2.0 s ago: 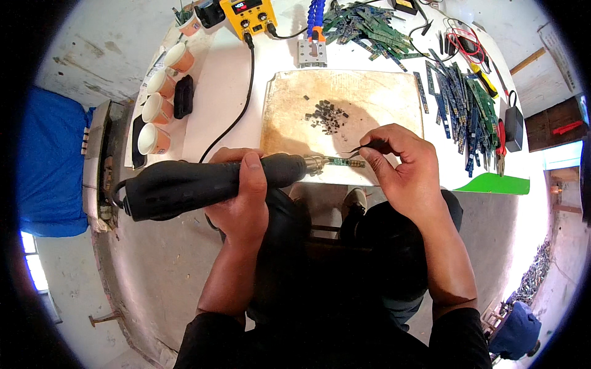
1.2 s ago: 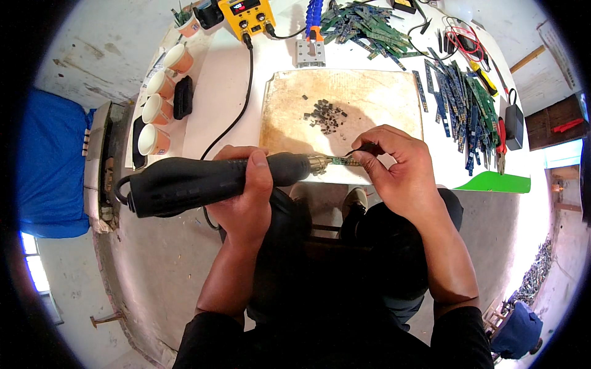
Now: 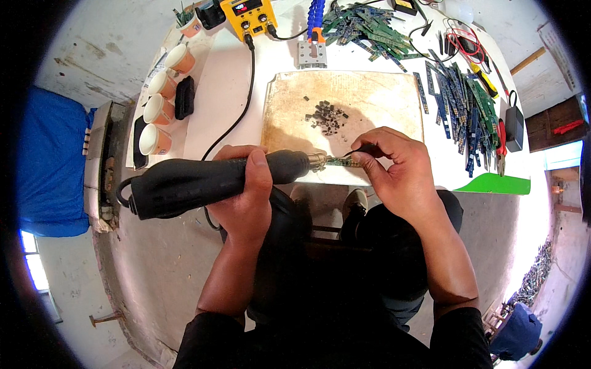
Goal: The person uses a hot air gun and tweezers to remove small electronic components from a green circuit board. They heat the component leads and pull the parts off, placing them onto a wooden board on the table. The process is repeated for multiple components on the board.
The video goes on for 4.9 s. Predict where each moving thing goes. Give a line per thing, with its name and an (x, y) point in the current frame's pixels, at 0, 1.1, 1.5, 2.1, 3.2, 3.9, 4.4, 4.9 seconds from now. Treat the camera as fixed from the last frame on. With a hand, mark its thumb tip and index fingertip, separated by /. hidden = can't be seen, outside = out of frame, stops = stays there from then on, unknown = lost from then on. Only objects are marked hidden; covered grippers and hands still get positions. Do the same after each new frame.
left hand: (259, 153)/(256, 151) (253, 157)/(255, 154) (261, 155)/(257, 155) (253, 159)/(252, 157) (247, 152)/(244, 151) (249, 156)/(248, 157) (247, 152)/(242, 149) (247, 151)/(246, 149)

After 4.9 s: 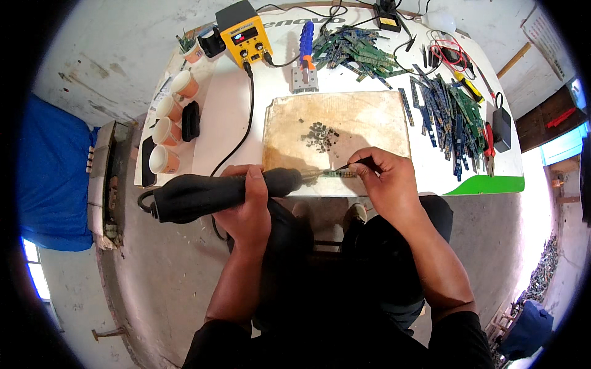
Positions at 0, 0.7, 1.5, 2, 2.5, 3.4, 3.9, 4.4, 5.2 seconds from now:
black hot air gun: (227, 192) (225, 195) (226, 196) (227, 195) (229, 195) (241, 190) stops
black tweezers: (358, 162) (355, 168) (355, 167) (356, 167) (358, 146) (364, 168) stops
left hand: (251, 172)/(249, 170) (250, 173)/(248, 171) (249, 172)/(249, 172) (250, 172)/(248, 171) (253, 173)/(252, 171) (278, 168)/(274, 170) (277, 169)/(272, 170) (278, 170)/(271, 170) (272, 169)/(270, 169)
right hand: (353, 167)/(354, 162) (351, 176)/(351, 167) (350, 175)/(351, 168) (351, 175)/(351, 167) (358, 150)/(358, 143) (363, 172)/(365, 164) (362, 174)/(362, 166) stops

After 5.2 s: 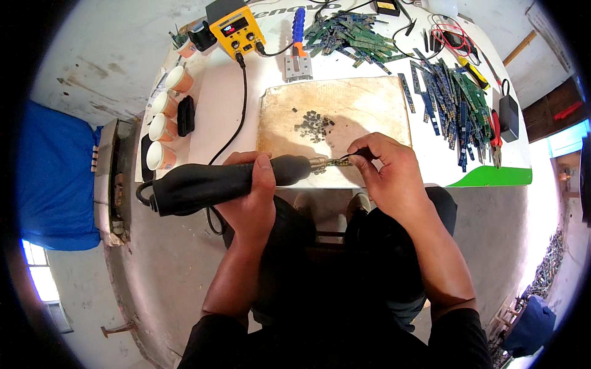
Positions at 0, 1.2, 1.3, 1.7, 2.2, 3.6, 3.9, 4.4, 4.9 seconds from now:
black tweezers: (358, 152) (358, 150) (358, 150) (358, 151) (358, 150) (364, 151) (362, 151) (363, 151) (367, 135)
right hand: (356, 160)/(355, 153) (358, 159)/(356, 150) (357, 159)/(357, 150) (357, 158)/(357, 150) (358, 158)/(357, 150) (363, 159)/(362, 151) (363, 160)/(361, 152) (362, 159)/(360, 151) (364, 141)/(365, 132)

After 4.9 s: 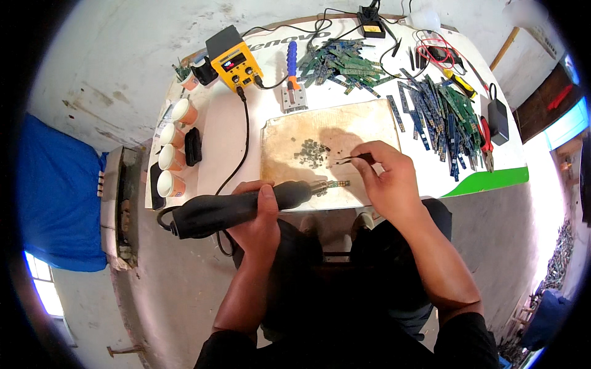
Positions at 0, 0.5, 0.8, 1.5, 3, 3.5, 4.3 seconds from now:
black hot air gun: (241, 208) (257, 205) stops
black tweezers: (359, 158) (373, 179) (371, 178) (371, 175) stops
left hand: (266, 187)/(263, 185) (289, 186)/(282, 183) (285, 187)/(283, 184) (278, 186)/(278, 184) stops
right hand: (357, 163)/(357, 155) (374, 183)/(375, 176) (370, 184)/(371, 176) (371, 180)/(371, 175) (368, 181)/(370, 175) (370, 177)/(370, 172) (371, 177)/(371, 172)

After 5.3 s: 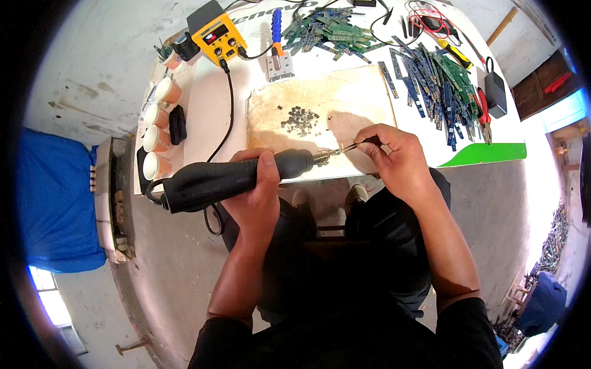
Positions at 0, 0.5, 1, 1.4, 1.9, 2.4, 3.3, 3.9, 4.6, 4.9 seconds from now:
left hand: (268, 154)/(266, 152) (269, 155)/(267, 153) (270, 156)/(268, 153) (263, 155)/(263, 152) (262, 156)/(262, 153) (252, 155)/(258, 152) (259, 154)/(262, 152) stops

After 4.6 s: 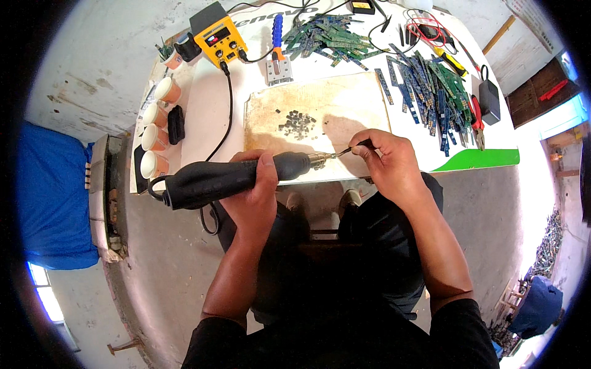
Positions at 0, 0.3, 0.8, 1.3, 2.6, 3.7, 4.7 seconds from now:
black hot air gun: (237, 177) (236, 178) (232, 179) (209, 187) (196, 190) stops
black tweezers: (356, 146) (356, 146) (358, 136) (345, 121) (321, 148) (325, 146) (326, 144)
tiny black chip: hidden hidden (331, 141) (322, 132) hidden hidden hidden
left hand: (261, 156)/(261, 154) (260, 156)/(259, 154) (255, 156)/(256, 154) (224, 161)/(227, 159) (223, 161)/(221, 164) stops
right hand: (358, 150)/(356, 144) (359, 150)/(356, 143) (358, 139)/(357, 133) (345, 125)/(345, 118) (323, 153)/(320, 147) (326, 148)/(324, 144) (328, 146)/(325, 142)

